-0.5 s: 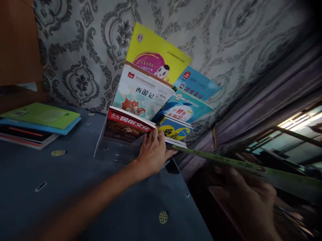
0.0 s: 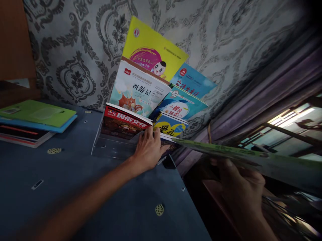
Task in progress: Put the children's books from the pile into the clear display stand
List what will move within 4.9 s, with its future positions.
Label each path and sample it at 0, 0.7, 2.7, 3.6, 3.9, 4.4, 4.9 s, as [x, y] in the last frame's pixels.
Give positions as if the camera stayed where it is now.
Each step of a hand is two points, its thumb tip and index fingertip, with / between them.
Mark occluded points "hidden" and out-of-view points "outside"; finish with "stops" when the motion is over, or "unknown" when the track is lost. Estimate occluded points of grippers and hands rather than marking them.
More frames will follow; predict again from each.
light green and blue picture book: [249, 159] [214, 130] [228, 139] [236, 151] [226, 153] [185, 151] [178, 157]
left hand: [166, 144]/[158, 129] [149, 161]/[154, 141] [142, 149]/[144, 136] unknown
right hand: [220, 158]/[218, 160] [195, 136]/[195, 137] [210, 144]/[208, 145] [214, 154]/[212, 154] [205, 159]/[202, 158] [180, 159]/[177, 158] [176, 162]/[173, 162]

